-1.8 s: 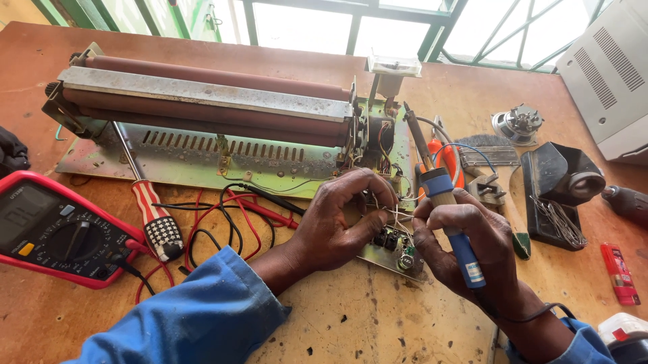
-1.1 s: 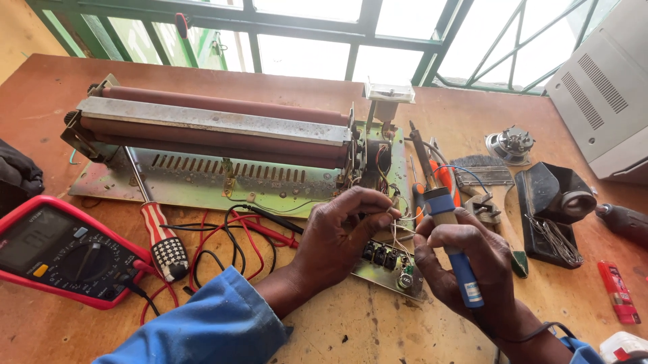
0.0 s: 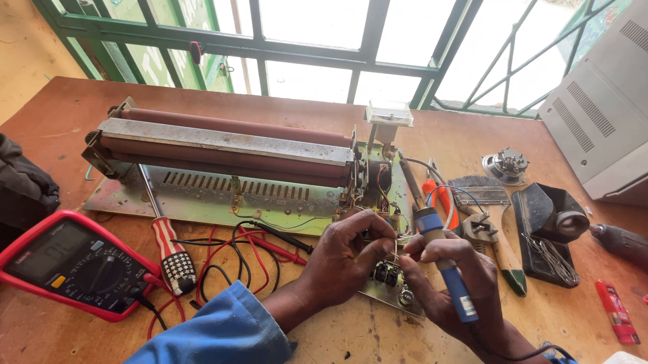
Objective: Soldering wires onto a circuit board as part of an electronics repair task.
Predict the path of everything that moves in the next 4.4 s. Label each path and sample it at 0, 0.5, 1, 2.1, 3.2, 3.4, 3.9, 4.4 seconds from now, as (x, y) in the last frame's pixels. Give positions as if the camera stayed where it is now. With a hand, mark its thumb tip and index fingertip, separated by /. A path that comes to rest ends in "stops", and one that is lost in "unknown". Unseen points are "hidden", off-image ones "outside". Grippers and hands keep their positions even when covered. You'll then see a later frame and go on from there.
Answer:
blue-handled soldering iron: (434, 238) (435, 241) (432, 248) (435, 244) (429, 238) (428, 237) (526, 207) (508, 209)
thin white wires: (396, 250) (400, 252) (403, 263) (402, 251) (408, 252) (409, 247) (407, 250) (394, 247)
left hand: (394, 242)/(391, 245) (396, 252)/(395, 250) (397, 259)/(397, 261) (399, 247)/(393, 252) (399, 253)/(394, 255) (400, 252)/(394, 255) (400, 245)/(393, 252) (382, 231)/(378, 216)
right hand: (403, 263)/(426, 261) (404, 261)/(426, 266) (409, 267)/(430, 276) (400, 262)/(429, 270) (413, 251)/(422, 258) (418, 256)/(419, 270) (494, 210)/(515, 220) (470, 223)/(494, 226)

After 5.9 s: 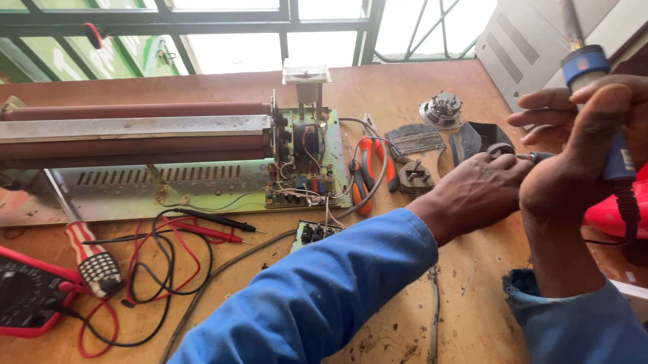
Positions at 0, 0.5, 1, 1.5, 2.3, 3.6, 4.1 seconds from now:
blue-handled soldering iron: (592, 89) (458, 145) (309, 146) (324, 118) (336, 112) (324, 152) (308, 174)
bundle of silver solder wire: hidden (341, 173) (282, 164) (296, 154) (303, 163) (299, 180) (265, 194)
left hand: (520, 192)/(532, 179) (357, 187)/(337, 195) (270, 185)/(272, 182) (276, 169)/(277, 169) (288, 186)/(279, 179) (255, 189)/(282, 179) (184, 124)/(177, 103)
right hand: (623, 92)/(586, 99) (462, 179)/(454, 171) (275, 198)/(303, 165) (300, 163)/(319, 134) (298, 158)/(330, 134) (276, 187)/(300, 186) (269, 214)/(289, 204)

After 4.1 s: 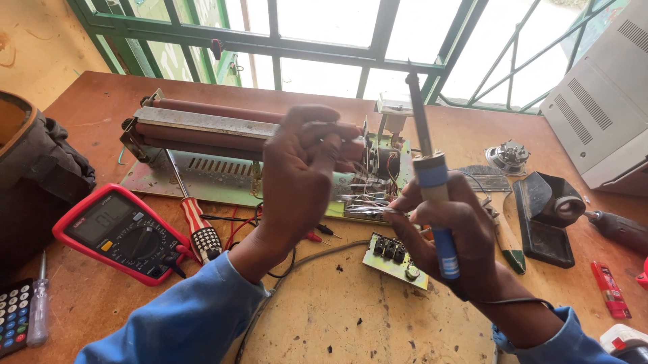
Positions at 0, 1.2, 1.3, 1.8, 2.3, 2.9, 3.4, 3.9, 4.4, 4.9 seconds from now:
blue-handled soldering iron: (434, 192) (450, 208) (480, 194) (475, 164) (456, 171) (461, 171) (436, 186) (446, 177) (442, 193) (453, 202)
bundle of silver solder wire: (367, 203) (376, 202) (374, 205) (383, 210) (393, 204) (360, 207) (385, 214) (390, 217) (388, 218) (369, 261)
left hand: (336, 136)/(339, 120) (372, 176)/(384, 190) (364, 177)/(362, 201) (369, 191)/(389, 199) (411, 209)/(393, 222) (347, 192)/(357, 203) (379, 209)/(375, 222) (388, 216)/(383, 228) (383, 219)/(378, 225) (375, 221)/(367, 233)
right hand: (387, 220)/(417, 213) (378, 252)/(430, 235) (408, 219)/(457, 217) (420, 197)/(457, 192) (416, 197)/(442, 195) (413, 198)/(449, 194) (395, 211)/(418, 209) (403, 207)/(429, 195) (400, 213)/(424, 214) (435, 223)/(445, 215)

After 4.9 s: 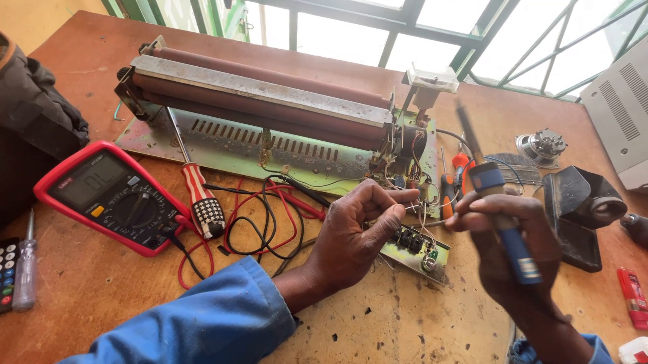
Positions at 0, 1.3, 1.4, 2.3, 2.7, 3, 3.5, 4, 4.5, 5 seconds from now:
blue-handled soldering iron: (494, 196) (529, 247) (527, 246) (524, 249) (527, 250) (521, 251) (521, 251) (523, 251) (522, 250) (539, 239)
bundle of silver solder wire: (390, 253) (377, 247) stops
left hand: (402, 209)/(390, 222) (392, 199)/(382, 208) (391, 198)/(382, 207) (389, 199)/(380, 208) (391, 201)/(391, 201) (391, 202)/(381, 210) stops
right hand: (470, 218)/(481, 210) (507, 248)/(496, 215) (507, 253)/(494, 216) (502, 256)/(492, 217) (502, 257)/(491, 217) (497, 260)/(485, 220) (496, 257)/(491, 220) (500, 259)/(504, 227) (498, 257)/(503, 225) (523, 243)/(525, 219)

